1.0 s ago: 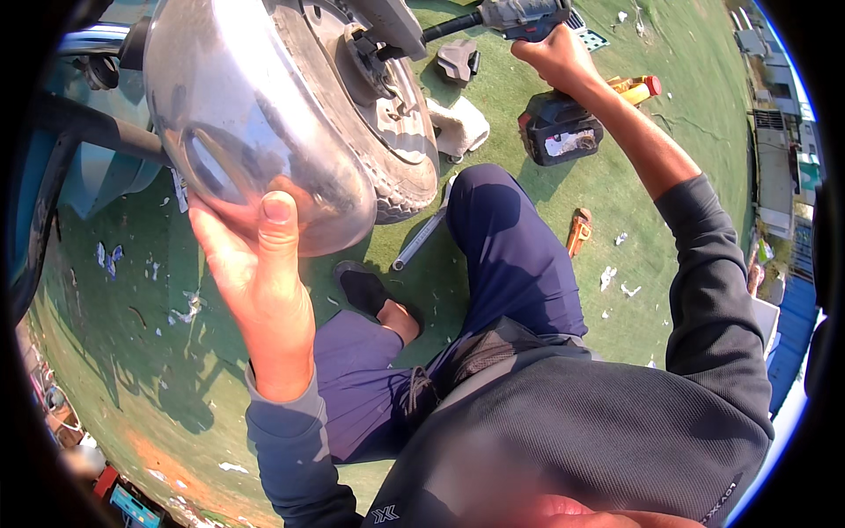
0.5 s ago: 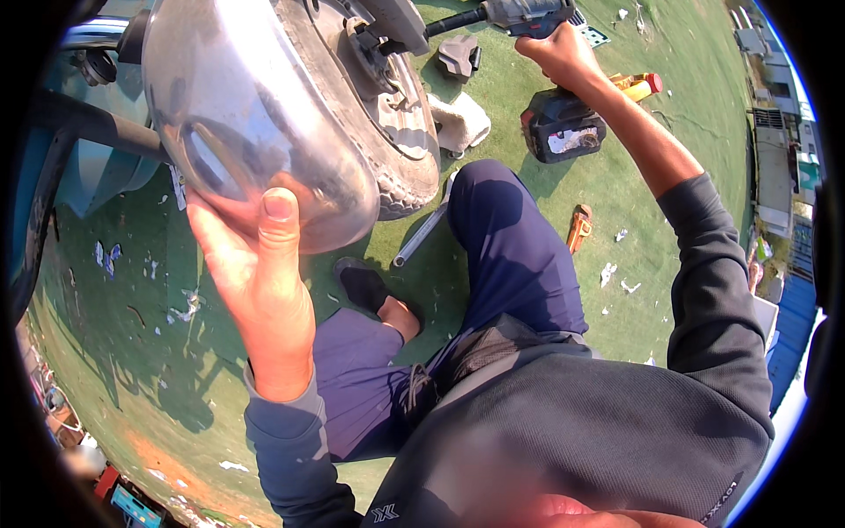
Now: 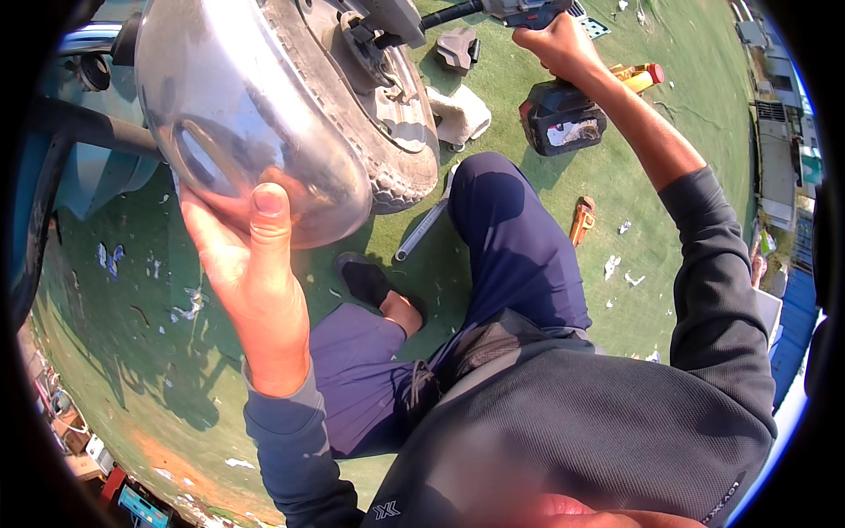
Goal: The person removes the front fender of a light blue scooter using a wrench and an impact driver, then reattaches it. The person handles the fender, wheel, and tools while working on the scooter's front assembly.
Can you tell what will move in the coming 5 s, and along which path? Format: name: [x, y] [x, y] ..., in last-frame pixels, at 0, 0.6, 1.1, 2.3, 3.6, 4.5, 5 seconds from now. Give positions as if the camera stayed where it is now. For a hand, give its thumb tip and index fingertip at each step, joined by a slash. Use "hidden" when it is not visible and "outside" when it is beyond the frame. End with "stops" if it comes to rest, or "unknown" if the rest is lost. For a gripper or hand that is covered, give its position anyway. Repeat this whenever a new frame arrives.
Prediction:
cordless impact driver: [544, 50] [547, 48] [545, 51] [557, 177] [530, 60] [540, 47] [543, 43]
chrome front fender: [238, 112] [237, 118] [242, 120] [177, 91] [209, 86] [265, 138] [274, 144]
left hand: [261, 182]/[214, 144] [259, 184]/[213, 143] [255, 176]/[210, 140] [275, 125]/[144, 150] [316, 109]/[152, 130] [189, 99]/[192, 91] [176, 106]/[193, 104]
right hand: [515, 35]/[542, 43] [518, 32]/[537, 33] [521, 33]/[540, 35] [542, 167]/[552, 153] [500, 43]/[514, 44] [503, 35]/[526, 43] [517, 31]/[531, 42]

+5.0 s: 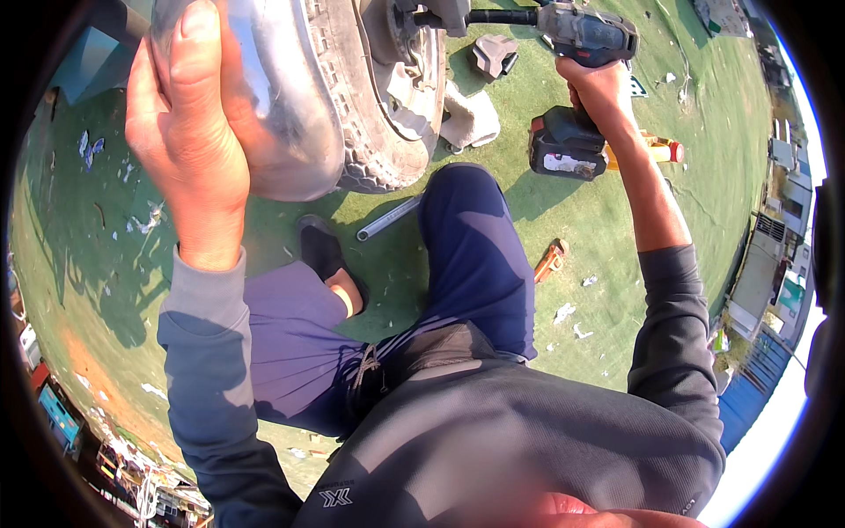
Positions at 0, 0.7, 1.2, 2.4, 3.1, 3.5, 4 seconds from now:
cordless impact driver: [581, 82] [578, 85] [578, 85] [574, 90] [569, 89] [565, 89] [560, 86]
chrome front fender: [271, 86] [266, 88] [263, 89] [238, 48] [229, 24] [221, 20] [219, 21]
left hand: [184, 16]/[206, 18] [172, 18]/[203, 18] [175, 18]/[207, 15] [185, 15]/[206, 9] [183, 14]/[196, 8] stops
right hand: [560, 60]/[570, 76] [551, 56]/[568, 76] [576, 53]/[567, 69] [550, 62]/[565, 86] [537, 67]/[549, 69] [548, 64]/[557, 74] [543, 62]/[555, 66]

